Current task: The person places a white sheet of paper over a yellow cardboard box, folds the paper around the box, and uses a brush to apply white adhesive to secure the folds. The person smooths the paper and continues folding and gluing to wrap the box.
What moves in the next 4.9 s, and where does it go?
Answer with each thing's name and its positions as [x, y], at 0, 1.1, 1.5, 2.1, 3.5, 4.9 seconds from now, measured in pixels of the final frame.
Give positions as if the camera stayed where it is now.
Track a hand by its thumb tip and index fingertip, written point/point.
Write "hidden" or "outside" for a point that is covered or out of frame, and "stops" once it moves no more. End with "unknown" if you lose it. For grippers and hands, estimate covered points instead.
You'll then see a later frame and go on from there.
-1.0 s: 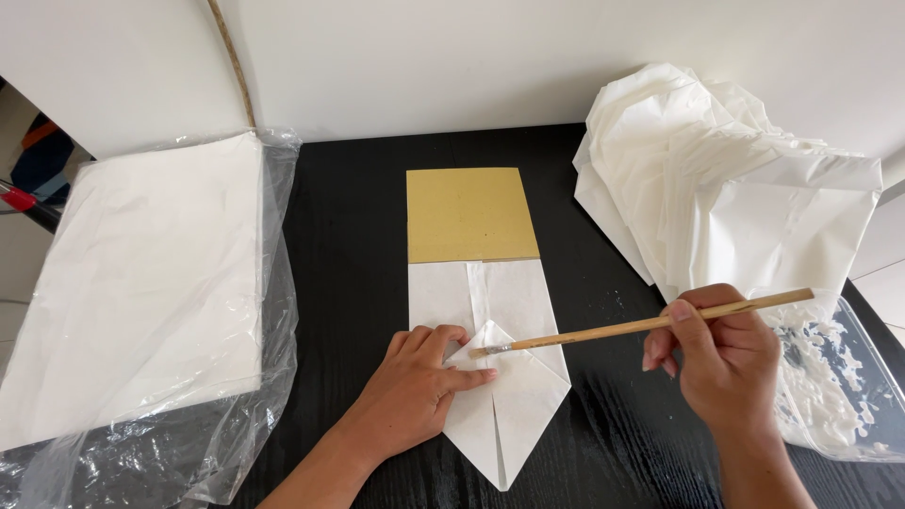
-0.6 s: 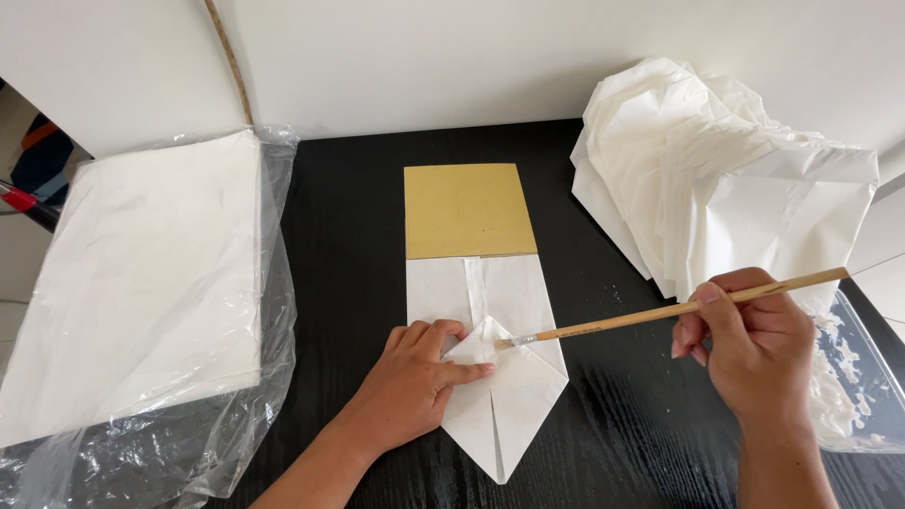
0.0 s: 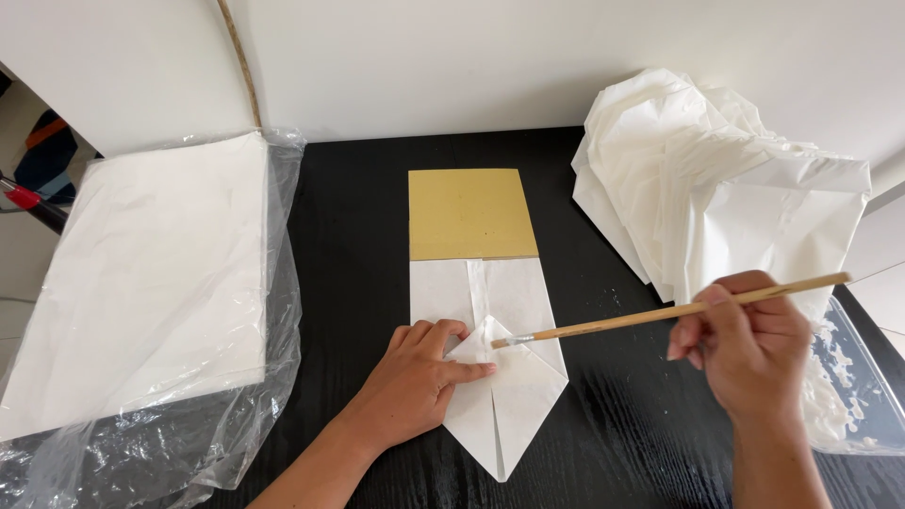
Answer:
wooden glue brush: [672, 312] [664, 310] [673, 305] [641, 292] [777, 305] [879, 480]
left hand: [452, 375]/[494, 372] [454, 374]/[493, 370] [454, 374]/[492, 371] [451, 374]/[490, 370] [449, 372]/[491, 372] [511, 376]/[516, 303]
right hand: [710, 289]/[700, 310] [708, 286]/[699, 305] [720, 279]/[713, 296] [694, 268]/[685, 281] [872, 313]/[869, 325] unknown

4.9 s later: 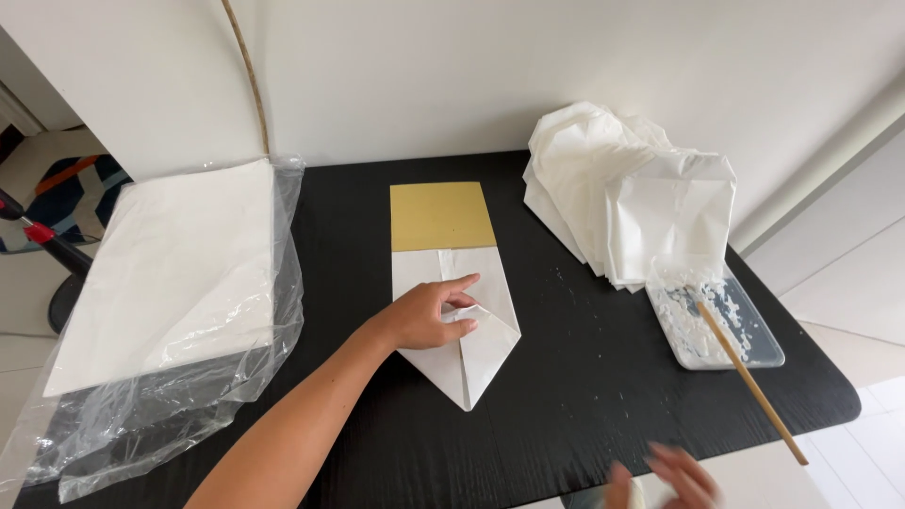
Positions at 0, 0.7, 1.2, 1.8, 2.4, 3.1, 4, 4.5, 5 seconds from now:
folded white paper wrapper: [454, 320] [446, 319] [443, 321] [440, 329] [445, 340] [459, 387] [462, 398] [461, 407] [463, 400]
flat yellow cardboard box: [440, 216] [440, 216] [440, 216] [440, 216] [430, 228] [437, 258] [444, 267] [444, 281] [443, 278]
left hand: [472, 325]/[477, 276] [431, 345]/[465, 310] [447, 359]/[462, 312] [443, 370]/[452, 334] [467, 424]/[453, 345] outside/[466, 475] outside/[467, 478] [455, 501]/[458, 495] [465, 458]/[452, 463]

